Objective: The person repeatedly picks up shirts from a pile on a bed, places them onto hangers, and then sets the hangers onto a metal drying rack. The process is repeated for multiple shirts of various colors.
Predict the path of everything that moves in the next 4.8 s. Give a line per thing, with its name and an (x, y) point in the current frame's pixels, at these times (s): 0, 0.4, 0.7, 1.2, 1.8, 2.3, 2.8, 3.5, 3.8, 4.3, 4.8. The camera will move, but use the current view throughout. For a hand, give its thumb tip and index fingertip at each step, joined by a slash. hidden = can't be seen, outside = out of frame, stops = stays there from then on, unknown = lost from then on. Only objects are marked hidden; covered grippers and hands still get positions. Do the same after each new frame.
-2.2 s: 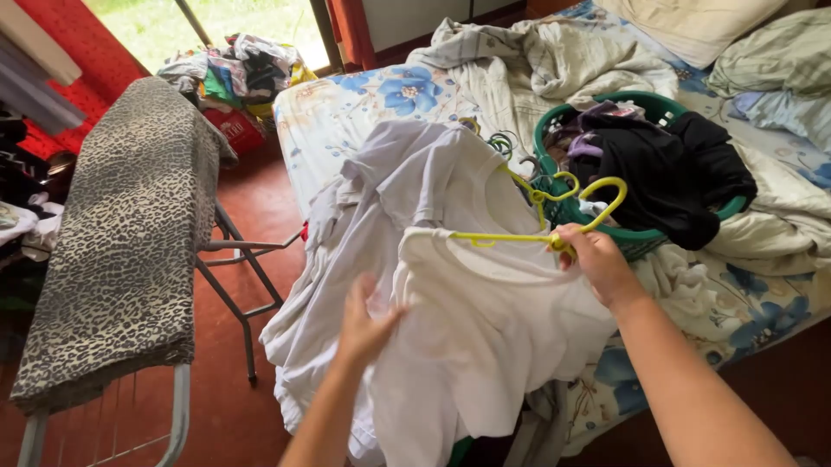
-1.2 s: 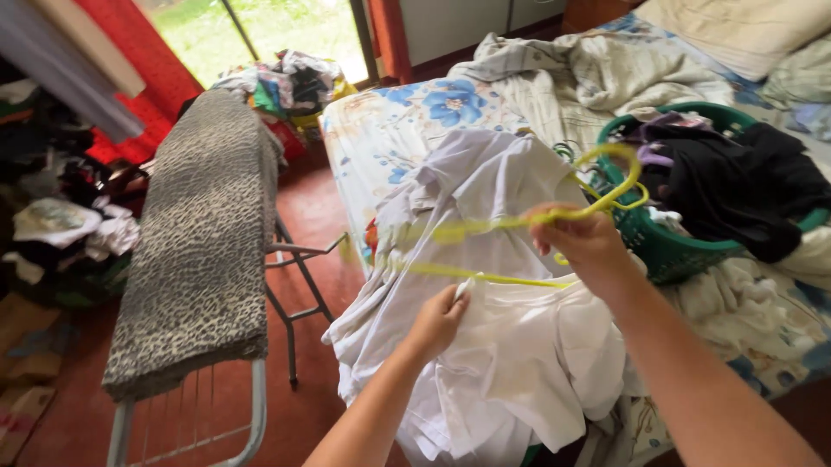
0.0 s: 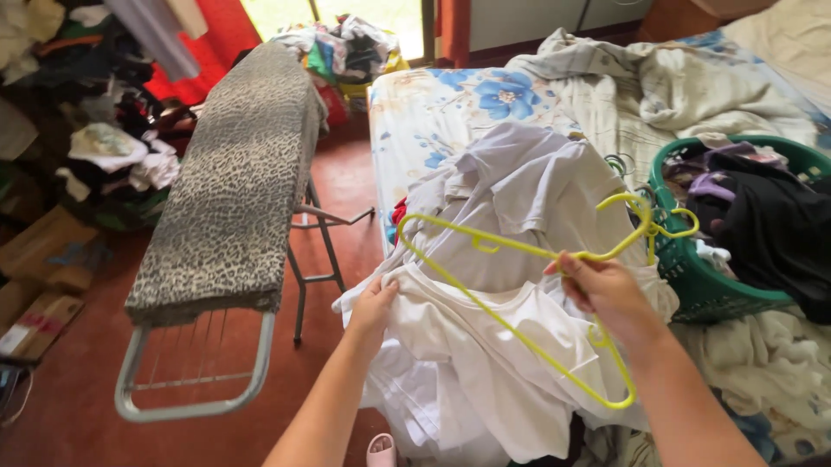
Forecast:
cream-white T-shirt: (500, 357) (479, 351) (474, 346) (478, 356) (431, 352) (208, 220) (189, 236) (191, 204) (213, 228) (207, 237) (207, 237)
yellow plastic hanger: (539, 279) (510, 298) (513, 334) (531, 361) (501, 317) (391, 282) (346, 285) (336, 297) (327, 300) (330, 372) outside
left hand: (398, 280)/(399, 270) (393, 272)/(398, 265) (406, 298)/(411, 284) (417, 308)/(417, 286) (327, 253)/(333, 244) (24, 78)/(32, 69) (190, 205)/(196, 192) (205, 157)/(197, 139) (227, 271)/(242, 234) (190, 315)/(199, 294) outside
right hand: (564, 254)/(554, 272) (537, 272)/(522, 295) (536, 310)/(518, 337) (551, 340)/(536, 373) (525, 292)/(508, 316) (398, 257)/(385, 279) (343, 257)/(335, 279) (333, 270)/(325, 291) (320, 274)/(316, 294) (318, 354)/(324, 367) (258, 444)/(271, 451)

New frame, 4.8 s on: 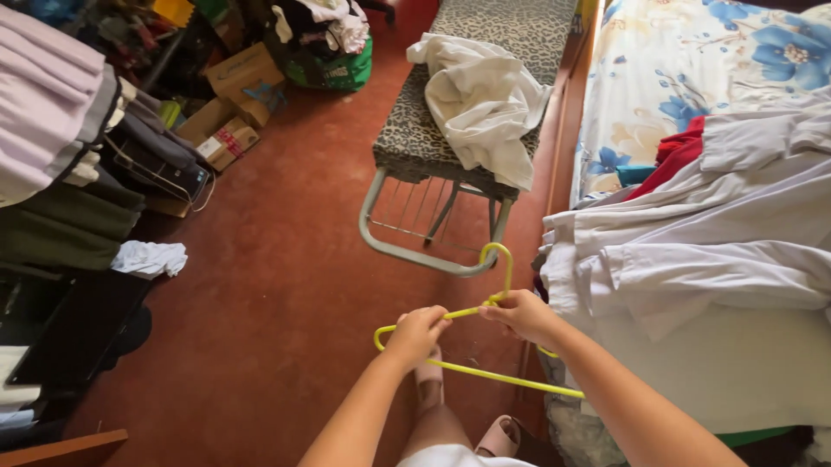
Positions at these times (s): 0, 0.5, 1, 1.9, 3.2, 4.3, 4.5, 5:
yellow plastic hanger: (480, 337) (450, 334) (452, 326) (482, 240) stops
white crew-neck T-shirt: (727, 266) (727, 266) (727, 266) (727, 266) (727, 266) (727, 266) (727, 266) outside
left hand: (448, 323)/(450, 321) (424, 314)/(426, 310) (391, 307)/(399, 302) (390, 205)/(389, 213) (462, 277)/(467, 276) outside outside outside
right hand: (482, 312)/(491, 324) (466, 311)/(471, 318) (476, 313)/(477, 306) (513, 234)/(517, 242) (570, 334)/(567, 324) outside outside outside

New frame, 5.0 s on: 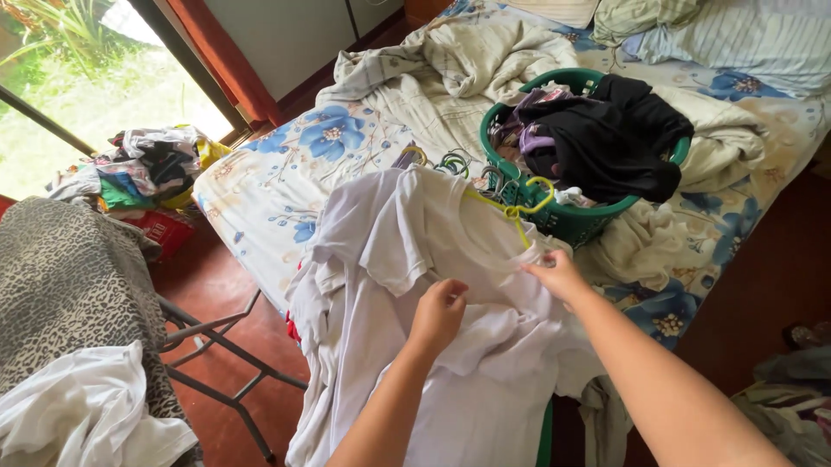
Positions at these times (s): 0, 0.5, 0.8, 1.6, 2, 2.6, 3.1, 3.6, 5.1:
white crew-neck T-shirt: (461, 285) (521, 345) (565, 381) (491, 356) (447, 369) (484, 338) stops
yellow plastic hanger: (512, 213) (576, 272) (635, 341) (501, 331) (437, 291) outside outside outside outside
left hand: (462, 299)/(465, 290) (445, 274)/(426, 225) (507, 355)/(485, 367) (423, 358)/(420, 367) (324, 414)/(342, 413) outside outside outside outside
right hand: (520, 267)/(543, 259) (609, 329)/(592, 315) (663, 347)/(675, 355) (510, 321)/(506, 304) (473, 270)/(463, 276) outside/(383, 447) outside outside outside

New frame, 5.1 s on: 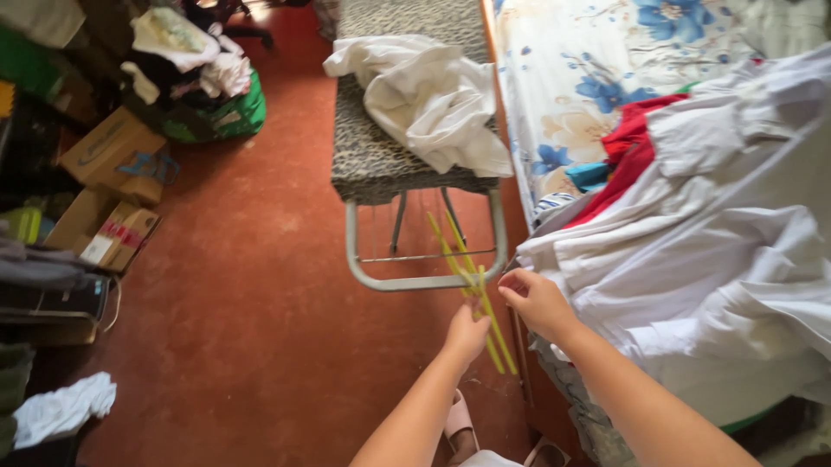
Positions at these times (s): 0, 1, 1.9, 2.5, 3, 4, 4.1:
white crew-neck T-shirt: (727, 292) (714, 298) (693, 214) (405, 102) (421, 126) stops
yellow plastic hanger: (470, 301) (451, 298) stops
lavender-white shirt with dark label: (766, 169) (766, 169) (766, 169) (766, 169) (766, 169) (809, 229) (793, 254)
left hand: (495, 319)/(476, 298) (728, 331)/(719, 313) (714, 176)/(697, 154) (433, 57)/(407, 3) (505, 137)/(494, 114) (826, 235)/(825, 233) (828, 276)/outside
right hand: (500, 290)/(500, 283) (806, 356)/outside (780, 300)/outside (648, 265)/(670, 229) (665, 274)/(690, 238) outside outside

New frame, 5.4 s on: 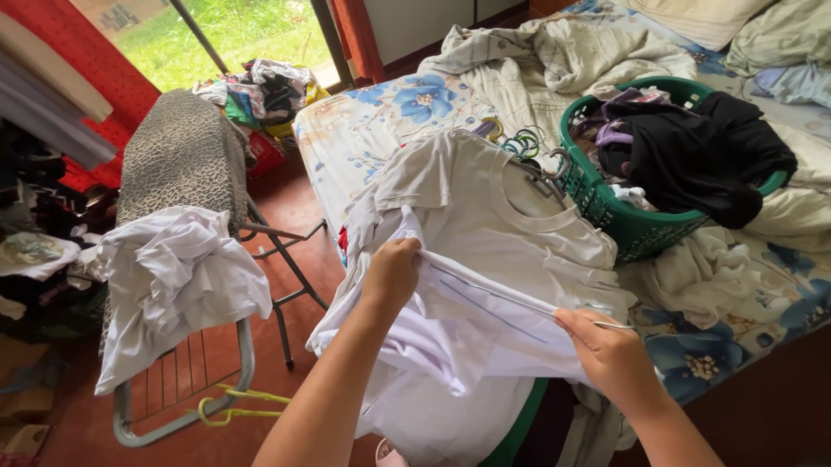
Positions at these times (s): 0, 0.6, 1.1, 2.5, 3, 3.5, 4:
thin pale-blue wire hanger: (519, 305) (485, 249) (399, 386) outside (273, 419) (280, 412) (280, 412)
left hand: (408, 257)/(416, 254) (467, 300)/(465, 299) (345, 403)/(321, 375) (202, 440)/(207, 449) (253, 419)/(262, 413) (255, 434)/(261, 423) (432, 372)/(440, 361)
right hand: (566, 330)/(559, 311) (536, 248)/(530, 237) (401, 378)/(370, 376) outside (268, 427)/(276, 391) (318, 407)/(311, 384) (504, 359)/(511, 326)

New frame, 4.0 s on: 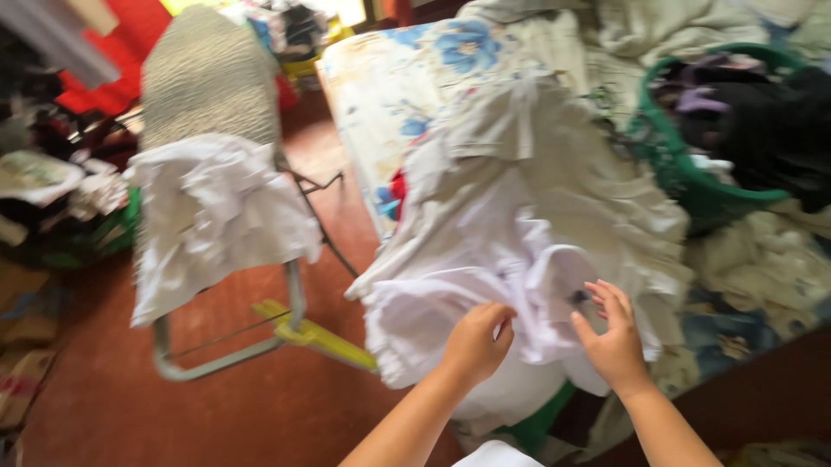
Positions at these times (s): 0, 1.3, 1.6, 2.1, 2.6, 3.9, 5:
lavender-white shirt with dark label: (513, 298) (440, 206) (245, 116) (226, 198) (214, 197) stops
off-white T-shirt: (558, 188) (558, 188) (558, 188) (558, 188) (558, 188) (525, 239) (542, 244)
dark gray plastic hanger: hidden hidden hidden hidden hidden (659, 127) (582, 175)
left hand: (505, 326)/(513, 315) (411, 245)/(387, 189) (193, 161)/(162, 117) (232, 210)/(200, 173) (349, 175)/(344, 151) (606, 147)/(608, 146) (426, 207)/(422, 192)
right hand: (576, 319)/(586, 286) (418, 206)/(417, 198) (350, 210)/(349, 186) (369, 249)/(363, 245) (469, 246)/(462, 241) (692, 282)/(677, 279) (584, 192)/(588, 202)

